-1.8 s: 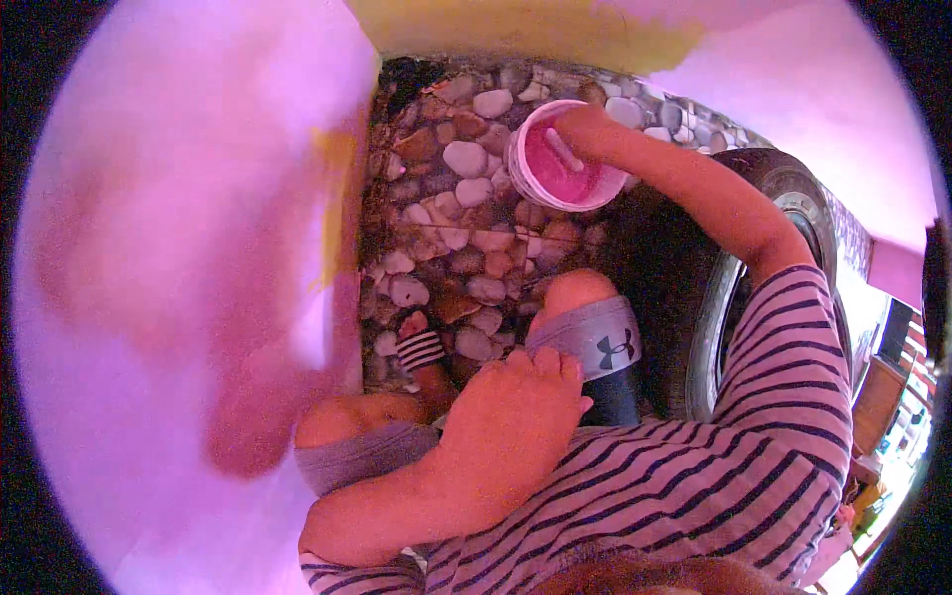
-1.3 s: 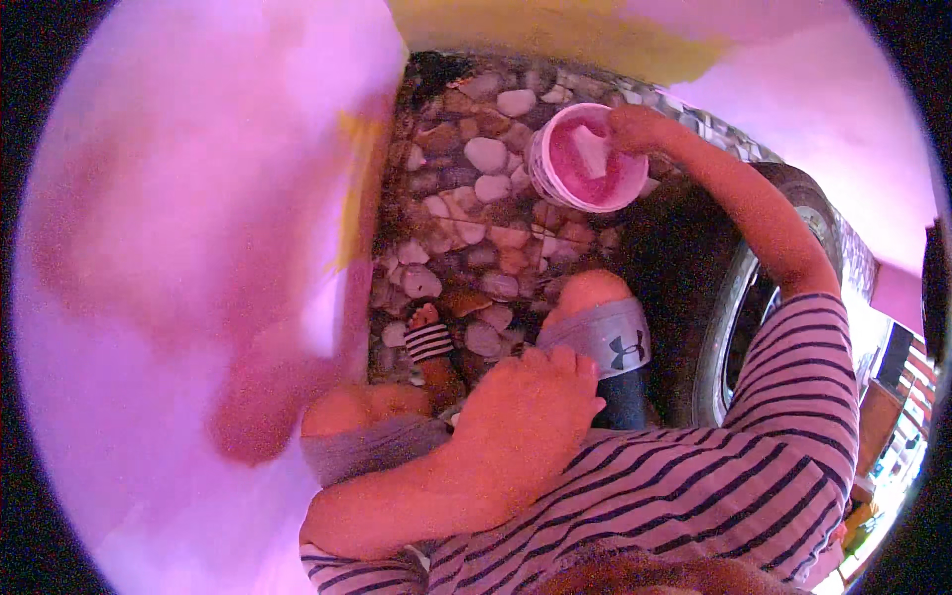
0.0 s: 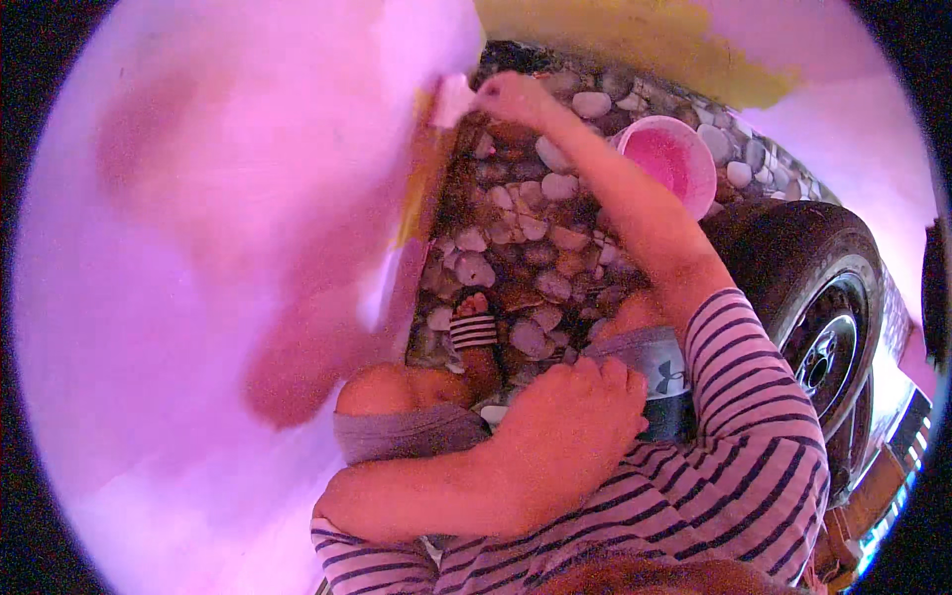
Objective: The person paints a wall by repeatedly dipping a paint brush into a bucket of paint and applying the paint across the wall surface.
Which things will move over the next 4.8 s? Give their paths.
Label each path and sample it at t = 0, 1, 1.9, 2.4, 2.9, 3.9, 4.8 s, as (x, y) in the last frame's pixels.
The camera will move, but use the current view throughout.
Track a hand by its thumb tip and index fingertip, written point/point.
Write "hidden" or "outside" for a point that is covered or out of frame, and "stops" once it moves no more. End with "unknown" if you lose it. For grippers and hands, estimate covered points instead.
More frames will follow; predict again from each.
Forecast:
white paint brush: (455, 100) (478, 112) (474, 123) (460, 95) (487, 87) (412, 85) (431, 256)
right hand: (479, 101)/(491, 98) (495, 109)/(506, 112) (490, 129)/(502, 124) (488, 102)/(495, 102) (497, 108)/(505, 108) (471, 101)/(467, 104) (467, 256)/(471, 248)

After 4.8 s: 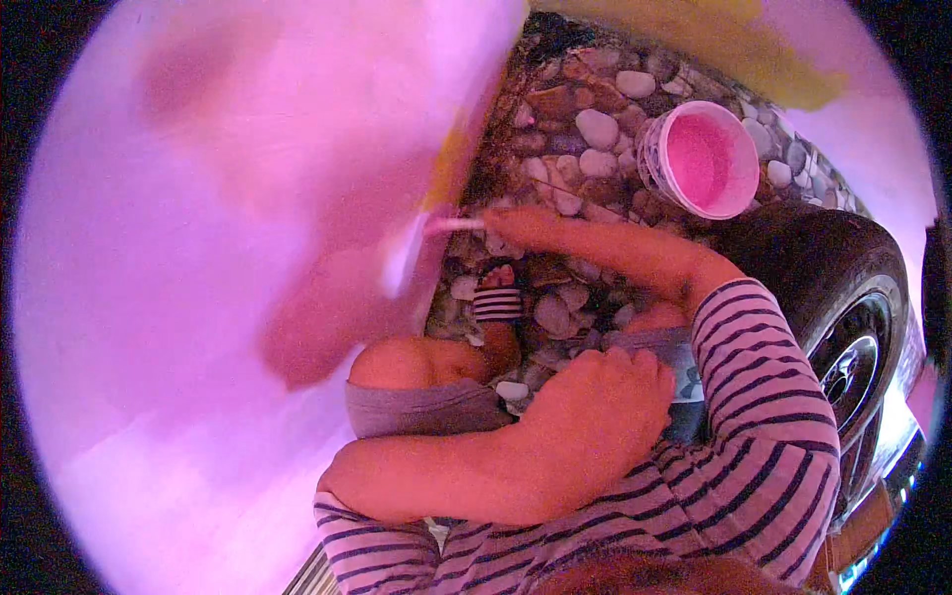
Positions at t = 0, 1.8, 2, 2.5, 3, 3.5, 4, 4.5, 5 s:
white paint brush: (458, 225) (466, 159) (519, 63) (452, 220) (489, 98) (417, 158) (479, 141) (462, 179) (434, 208)
right hand: (495, 228)/(500, 219) (503, 174)/(502, 165) (535, 96)/(544, 93) (489, 224)/(491, 217) (511, 126)/(520, 121) (462, 161)/(486, 157) (498, 153)/(509, 158) (487, 186)/(504, 189) (452, 227)/(470, 224)

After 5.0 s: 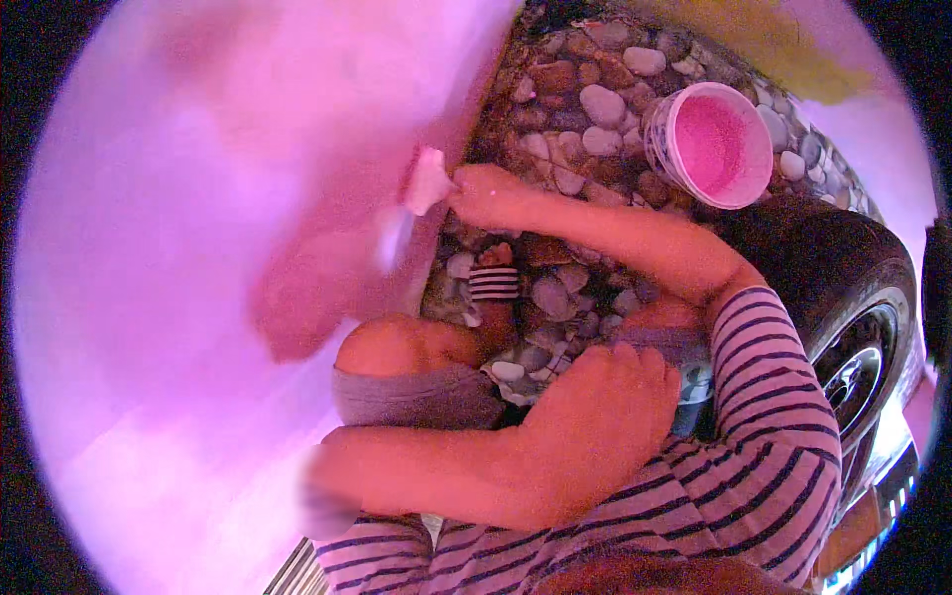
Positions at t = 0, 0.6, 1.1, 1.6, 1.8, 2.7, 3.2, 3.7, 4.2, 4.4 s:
white paint brush: (428, 181) (412, 174) (490, 148) (752, 141) (727, 145) (752, 149) (751, 127) (494, 159) (455, 174) (480, 163)
left hand: (652, 412)/(644, 388) (649, 397)/(644, 375) (662, 399)/(651, 377) (661, 412)/(647, 374) (669, 406)/(656, 367) (651, 406)/(645, 389) (646, 402)/(644, 384) (650, 404)/(653, 379) (633, 403)/(636, 369) (649, 402)/(649, 369)
right hand: (447, 201)/(467, 199) (438, 196)/(452, 186) (515, 156)/(524, 153) (760, 127)/(771, 117) (711, 129)/(719, 123) (776, 161)/(776, 154) (793, 143)/(796, 139) (513, 176)/(535, 164) (486, 199)/(501, 190) (494, 188)/(506, 180)

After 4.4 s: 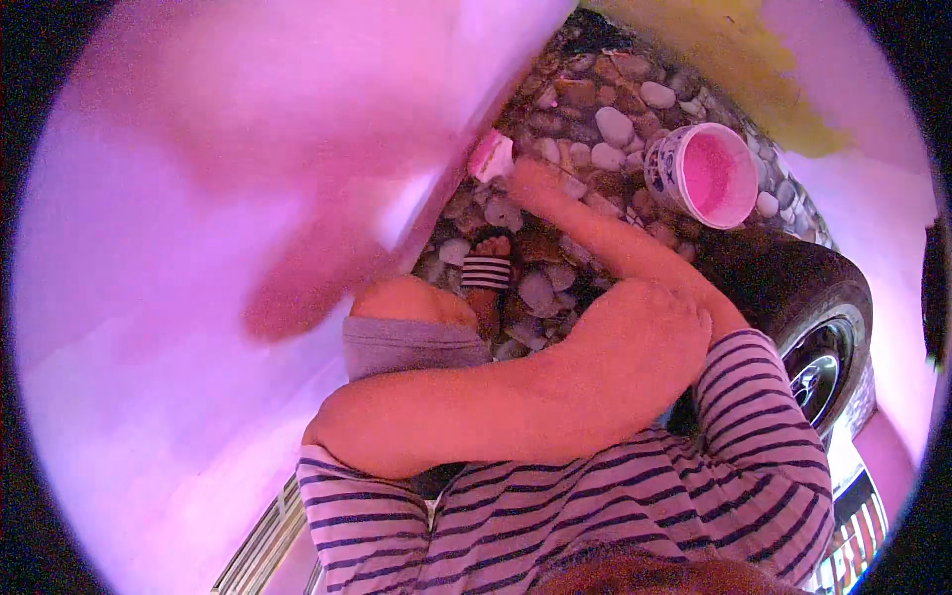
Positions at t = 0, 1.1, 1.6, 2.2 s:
white paint brush: (494, 158) (519, 124) (479, 85) (509, 61)
left hand: (677, 351)/(672, 327) (684, 354)/(675, 332) (693, 374)/(674, 345) (673, 375)/(662, 342)
right hand: (504, 182)/(514, 178) (533, 145)/(546, 147) (504, 95)/(523, 95) (533, 84)/(538, 82)

